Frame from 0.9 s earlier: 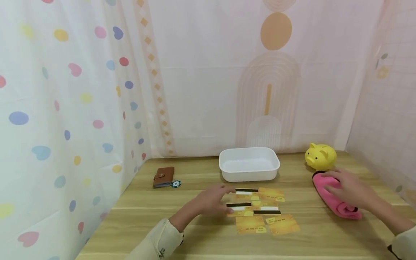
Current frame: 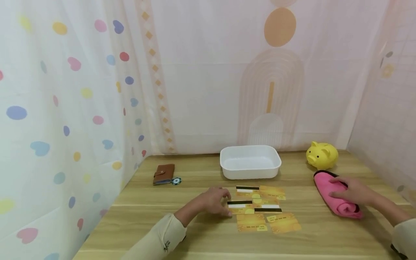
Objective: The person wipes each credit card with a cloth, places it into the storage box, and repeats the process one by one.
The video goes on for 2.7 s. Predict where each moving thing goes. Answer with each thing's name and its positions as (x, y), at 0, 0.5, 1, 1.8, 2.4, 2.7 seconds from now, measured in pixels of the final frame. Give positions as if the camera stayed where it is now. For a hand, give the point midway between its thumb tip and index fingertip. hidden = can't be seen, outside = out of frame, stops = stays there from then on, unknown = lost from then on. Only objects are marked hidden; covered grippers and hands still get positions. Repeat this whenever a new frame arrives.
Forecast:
pink cloth with black trim: (335, 194) (335, 195) (331, 194) (308, 194) (294, 195) (282, 192)
gold credit card: (240, 207) (240, 207) (239, 207) (240, 203) (246, 192) (251, 189)
left hand: (222, 207) (221, 207) (220, 206) (222, 197) (229, 187) (235, 184)
right hand: (318, 187) (317, 188) (312, 189) (292, 189) (274, 186) (263, 182)

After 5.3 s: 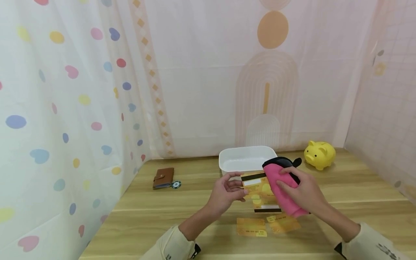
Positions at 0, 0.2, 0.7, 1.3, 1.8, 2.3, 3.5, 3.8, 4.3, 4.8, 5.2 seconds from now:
pink cloth with black trim: (284, 186) (284, 186) (289, 187) (289, 189) (289, 189) (290, 189) (285, 187) (276, 189) (267, 192) (263, 192) (267, 190)
gold credit card: (255, 183) (254, 182) (256, 180) (256, 179) (254, 187) (250, 179) (253, 182) (252, 184) (247, 189) stops
right hand: (267, 178) (268, 178) (273, 179) (274, 180) (272, 181) (273, 180) (268, 178) (260, 180) (250, 184) (248, 185) (252, 182)

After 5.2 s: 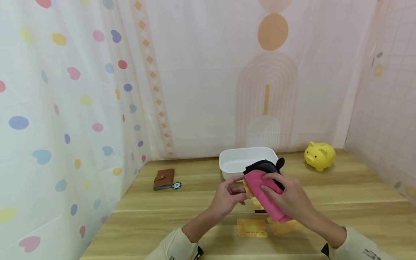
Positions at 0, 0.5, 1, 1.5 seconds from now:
pink cloth with black trim: (267, 190) (276, 187) (282, 186) (286, 185)
gold credit card: (248, 188) (254, 186) (256, 184) (252, 178)
right hand: (252, 183) (260, 180) (266, 177) (270, 178)

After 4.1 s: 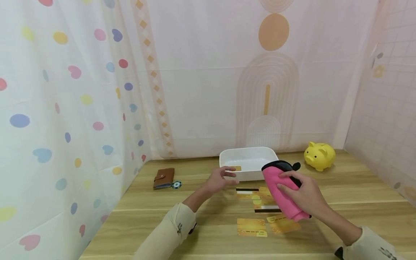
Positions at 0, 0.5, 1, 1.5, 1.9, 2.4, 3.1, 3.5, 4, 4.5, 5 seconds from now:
pink cloth with black trim: (285, 190) (283, 190) (283, 192) (284, 192) (284, 193) (284, 193) (281, 193) (271, 190) (267, 191) (278, 189) (288, 187)
gold credit card: (248, 194) (248, 194) (248, 194) (247, 195) (246, 196) (244, 188) (250, 182) (250, 188) (253, 188) (256, 188) (258, 185)
left hand: (228, 175) (230, 189) (232, 192) (230, 194) (229, 195) (228, 189) (235, 183) (240, 190) (244, 190) (244, 191) (241, 191)
right hand: (268, 181) (266, 181) (265, 183) (267, 184) (267, 184) (267, 184) (263, 184) (255, 183) (252, 185) (263, 183) (272, 180)

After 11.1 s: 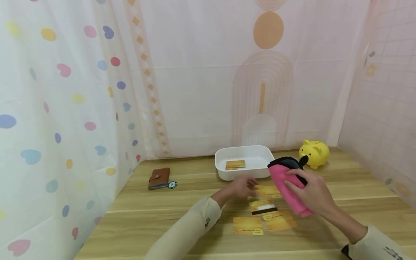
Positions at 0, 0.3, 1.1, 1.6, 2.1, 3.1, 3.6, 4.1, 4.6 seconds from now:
pink cloth with black trim: (290, 186) (291, 186) (290, 186) (291, 187) (289, 188) (279, 191) (273, 190) (277, 188) (283, 186)
gold credit card: (268, 191) (268, 191) (267, 193) (266, 193) (263, 189) (259, 187) stops
right hand: (274, 178) (275, 178) (275, 178) (275, 179) (272, 180) (264, 184) (258, 184) (263, 183) (267, 181)

